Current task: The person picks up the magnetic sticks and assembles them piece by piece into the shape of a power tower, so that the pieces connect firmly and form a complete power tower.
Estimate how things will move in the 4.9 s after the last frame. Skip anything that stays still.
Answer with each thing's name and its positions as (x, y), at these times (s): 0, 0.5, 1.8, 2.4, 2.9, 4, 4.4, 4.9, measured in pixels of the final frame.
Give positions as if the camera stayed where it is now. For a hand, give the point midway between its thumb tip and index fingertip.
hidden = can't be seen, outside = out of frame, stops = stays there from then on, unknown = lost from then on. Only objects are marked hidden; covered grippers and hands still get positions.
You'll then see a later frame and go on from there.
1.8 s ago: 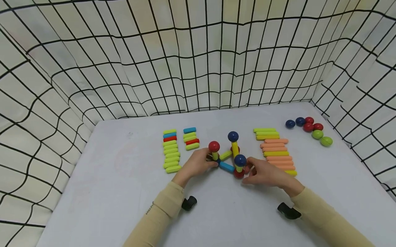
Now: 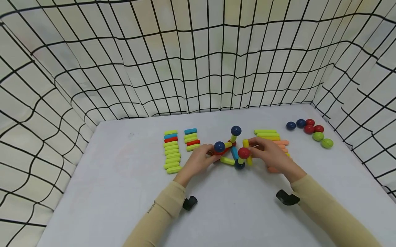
long yellow stick: (247, 151) (237, 145) (239, 144) (230, 138) stops
long peach stick: (280, 170) (280, 170) (280, 170) (280, 170) hidden (265, 163) (245, 149) (242, 143)
left hand: (212, 155) (212, 155) (212, 156) (218, 164) (189, 145) (211, 142) stops
right hand: (238, 147) (229, 141) (233, 164) (237, 146) (237, 156) (251, 164) (239, 142) (238, 142)

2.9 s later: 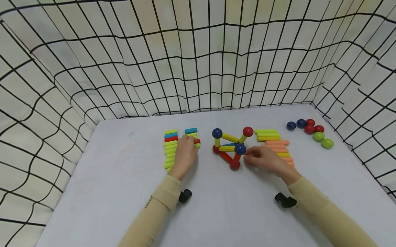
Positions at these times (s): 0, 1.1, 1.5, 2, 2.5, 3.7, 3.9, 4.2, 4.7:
long peach stick: hidden (267, 163) (247, 149) (243, 143) stops
short lime stick: (196, 146) hidden hidden hidden hidden (216, 154) (219, 148) (223, 146) (225, 144)
left hand: (189, 145) (211, 141) (211, 141) (212, 141) (212, 144) (209, 148) (210, 146) (214, 145) (215, 143)
right hand: (237, 156) (252, 164) (239, 141) (239, 142) (235, 148) (229, 164) stops

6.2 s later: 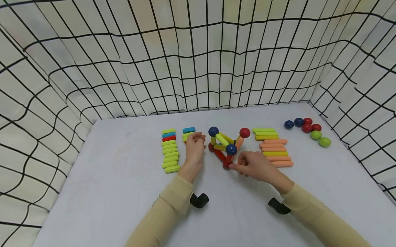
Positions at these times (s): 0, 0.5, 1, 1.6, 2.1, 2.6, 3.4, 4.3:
long yellow stick: (220, 148) (222, 150) (237, 155) stops
long peach stick: (239, 143) (240, 142) (234, 137) (233, 138) stops
short lime stick: (222, 140) (224, 143) (239, 146) stops
short red stick: (191, 142) (191, 142) (191, 142) (196, 143) (213, 142) (225, 142) stops
left hand: (195, 137) (201, 145) (203, 153) (187, 146) (207, 140) (217, 137) (217, 140) (214, 154)
right hand: (227, 167) (226, 173) (239, 156) (237, 155) (237, 156) (239, 155) (218, 126) (239, 131)

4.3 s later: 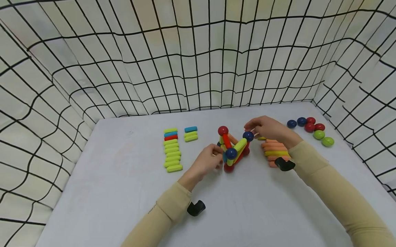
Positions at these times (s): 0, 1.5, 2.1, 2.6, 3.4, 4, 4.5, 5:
magnetic stick-and-ball tower: (233, 150) (212, 157) (213, 156) (212, 157) (214, 156) (214, 155) (215, 155) (222, 151)
long yellow stick: (238, 155) (214, 163) (214, 162) (214, 163) (215, 162) (216, 161) (216, 161) (220, 158)
long peach stick: (233, 139) (214, 146) (214, 146) (213, 146) (216, 146) (215, 147) hidden hidden
short lime stick: (240, 145) (215, 155) (214, 154) (214, 154) (216, 154) (216, 154) (217, 154) (222, 150)
short red stick: (227, 142) (205, 146) (205, 144) (205, 145) (206, 144) (206, 143) (208, 144) (217, 139)
short blue stick: (191, 129) (189, 129) (204, 126) (205, 126) (220, 139) (218, 143) (219, 142) (230, 140)
left hand: (216, 153) (195, 157) (199, 157) (199, 158) (200, 156) (201, 156) (202, 153) (206, 145)
right hand: (241, 130) (187, 132) (202, 126) (199, 128) (213, 138) (212, 141) (221, 150) (226, 158)

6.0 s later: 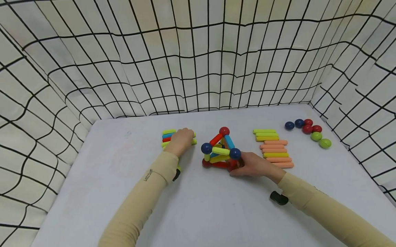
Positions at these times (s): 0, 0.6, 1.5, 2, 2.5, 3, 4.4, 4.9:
short lime stick: (221, 151) (221, 151) (220, 151) (220, 151) (220, 151) (220, 151) (211, 140) (211, 140)
short red stick: (216, 139) (216, 140) (216, 139) (216, 139) (216, 139) (216, 139) (218, 132) (218, 131)
short lime stick: (192, 142) (202, 133) (205, 139) (205, 139) (205, 139) (205, 139) (206, 121) (205, 121)
short lime stick: (193, 136) (192, 136) (190, 136) (218, 118) (225, 123) (226, 123) (234, 125) (234, 125)
left hand: (183, 141) (197, 136) (183, 135) (209, 119) (217, 122) (217, 122) (174, 167) (168, 168)
right hand: (224, 168) (224, 168) (224, 168) (224, 168) (224, 167) (223, 167) (223, 146) (222, 147)

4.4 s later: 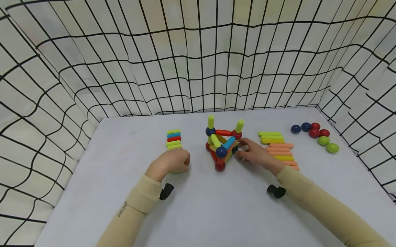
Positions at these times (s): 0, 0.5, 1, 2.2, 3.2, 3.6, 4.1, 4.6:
short lime stick: (211, 122) (211, 122) (211, 122) (212, 122) (215, 114) (215, 115) (214, 118) (215, 121)
short lime stick: hidden hidden hidden (223, 144) (214, 135) (215, 135) (220, 140) (226, 142)
green ball: (332, 148) (332, 148) (332, 148) (332, 148) (330, 146) (329, 145) (264, 118) (247, 116)
left hand: (179, 167) (173, 168) (174, 170) (215, 148) (207, 140) (209, 142) (213, 146) (217, 149)
right hand: (228, 147) (227, 148) (227, 148) (227, 148) (320, 136) (318, 144) (254, 118) (237, 116)

